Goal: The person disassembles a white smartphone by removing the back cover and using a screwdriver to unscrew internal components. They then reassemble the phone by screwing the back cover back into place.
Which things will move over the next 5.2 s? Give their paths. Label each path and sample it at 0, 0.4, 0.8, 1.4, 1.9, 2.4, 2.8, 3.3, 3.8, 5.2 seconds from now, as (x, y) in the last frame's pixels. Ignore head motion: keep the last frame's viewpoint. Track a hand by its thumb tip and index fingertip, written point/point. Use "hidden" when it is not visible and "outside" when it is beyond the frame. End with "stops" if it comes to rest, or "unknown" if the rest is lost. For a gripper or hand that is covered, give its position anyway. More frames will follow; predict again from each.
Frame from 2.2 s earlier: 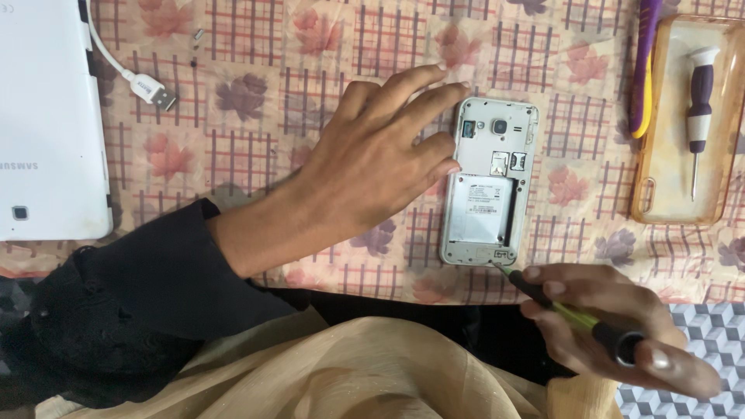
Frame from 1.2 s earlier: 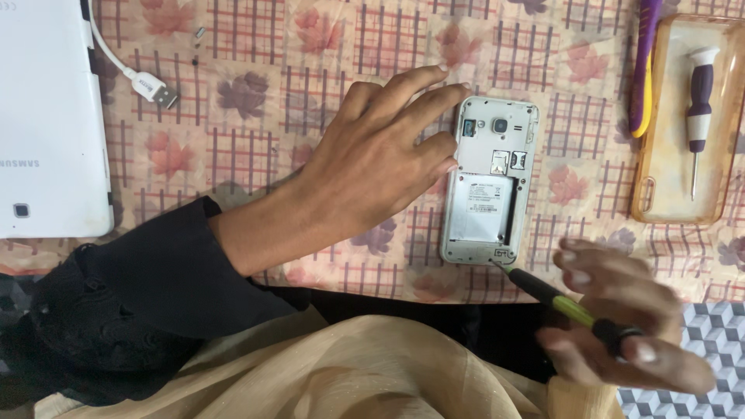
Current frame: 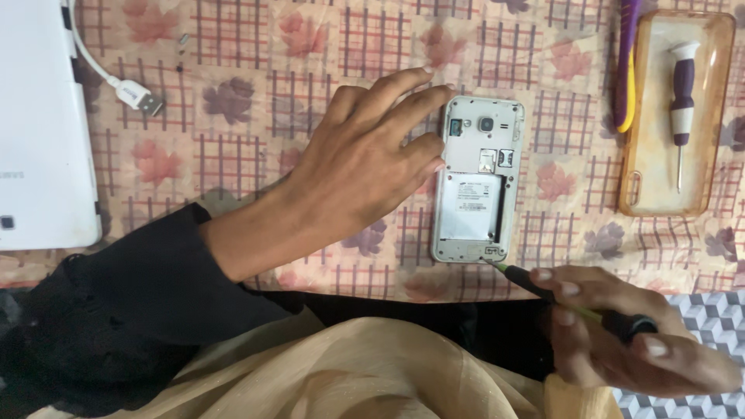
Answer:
right hand: (555, 345)/(629, 329) (526, 310)/(631, 306) (540, 318)/(596, 293) (533, 315)/(653, 319) (520, 303)/(634, 316) (520, 308)/(626, 326) (523, 303)/(624, 315) (602, 316)/(577, 239) (620, 304)/(529, 280) (689, 379)/(596, 278)

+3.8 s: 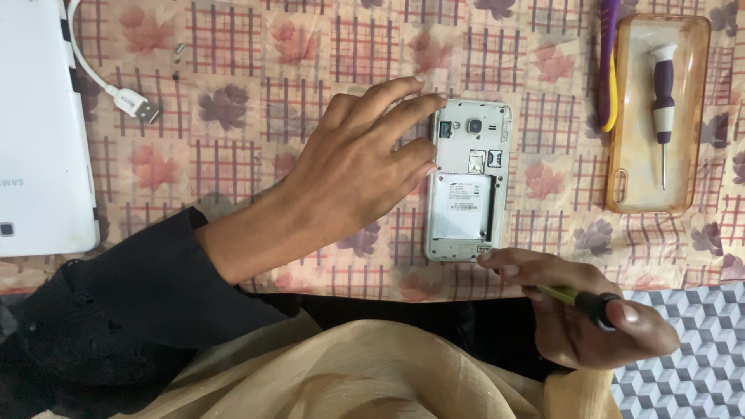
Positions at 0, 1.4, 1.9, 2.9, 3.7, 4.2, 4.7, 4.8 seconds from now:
black and green screwdriver: (542, 289) hidden hidden (640, 298) (565, 304) (553, 301) (537, 312) (540, 313)
left hand: (429, 177)/(420, 155) (424, 177)/(419, 158) (423, 178)/(419, 159) (445, 244)/(450, 222) (430, 290)/(416, 261) (422, 297)/(412, 266) (425, 309)/(397, 269) (432, 307)/(407, 266)
right hand: (607, 298)/(520, 278) (674, 368)/(583, 273) (681, 370)/(580, 278) (683, 338)/(558, 288) (664, 328)/(548, 294) (551, 322)/(616, 307) (523, 326)/(610, 337) (526, 325)/(614, 338)

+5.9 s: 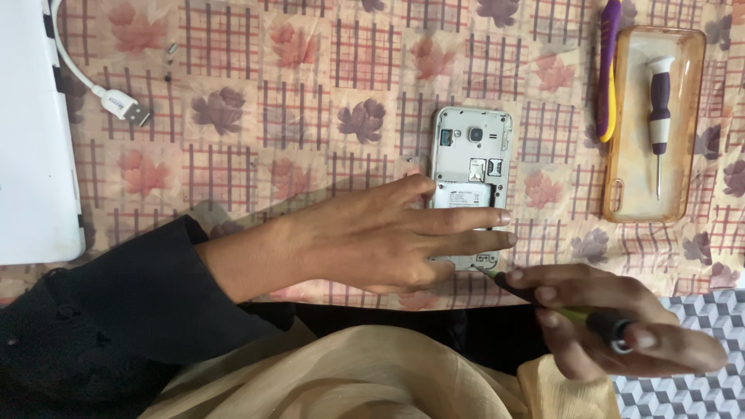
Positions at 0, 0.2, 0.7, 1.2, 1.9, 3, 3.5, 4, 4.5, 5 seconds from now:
black and green screwdriver: (549, 306) (543, 300) (543, 315) (552, 312) (555, 312) (558, 186) (544, 185) stops
white phone back frame: (469, 189) (469, 189) (469, 189) (469, 189) (469, 189) (475, 188) (491, 201) (482, 198) (482, 198) (447, 86)
smartphone body with circuit board: (467, 199) (467, 199) (467, 199) (467, 199) (467, 199) (473, 197) (489, 207) (480, 206) (467, 207) (467, 207)
left hand: (420, 294)/(391, 263) (425, 301)/(398, 264) (421, 294)/(403, 264) (427, 306)/(402, 267) (433, 308)/(406, 270) (413, 240)/(448, 235) (455, 263)/(459, 240) (449, 252)/(443, 237) (435, 237)/(435, 239) (433, 148)/(416, 152)
right hand: (542, 317)/(623, 315) (599, 345)/(576, 274) (516, 318)/(626, 341) (552, 359)/(632, 339) (628, 330)/(528, 299) (538, 232)/(572, 223) (505, 264)/(496, 240) (490, 253)/(478, 238) (495, 257)/(484, 246) (528, 216)/(541, 190)

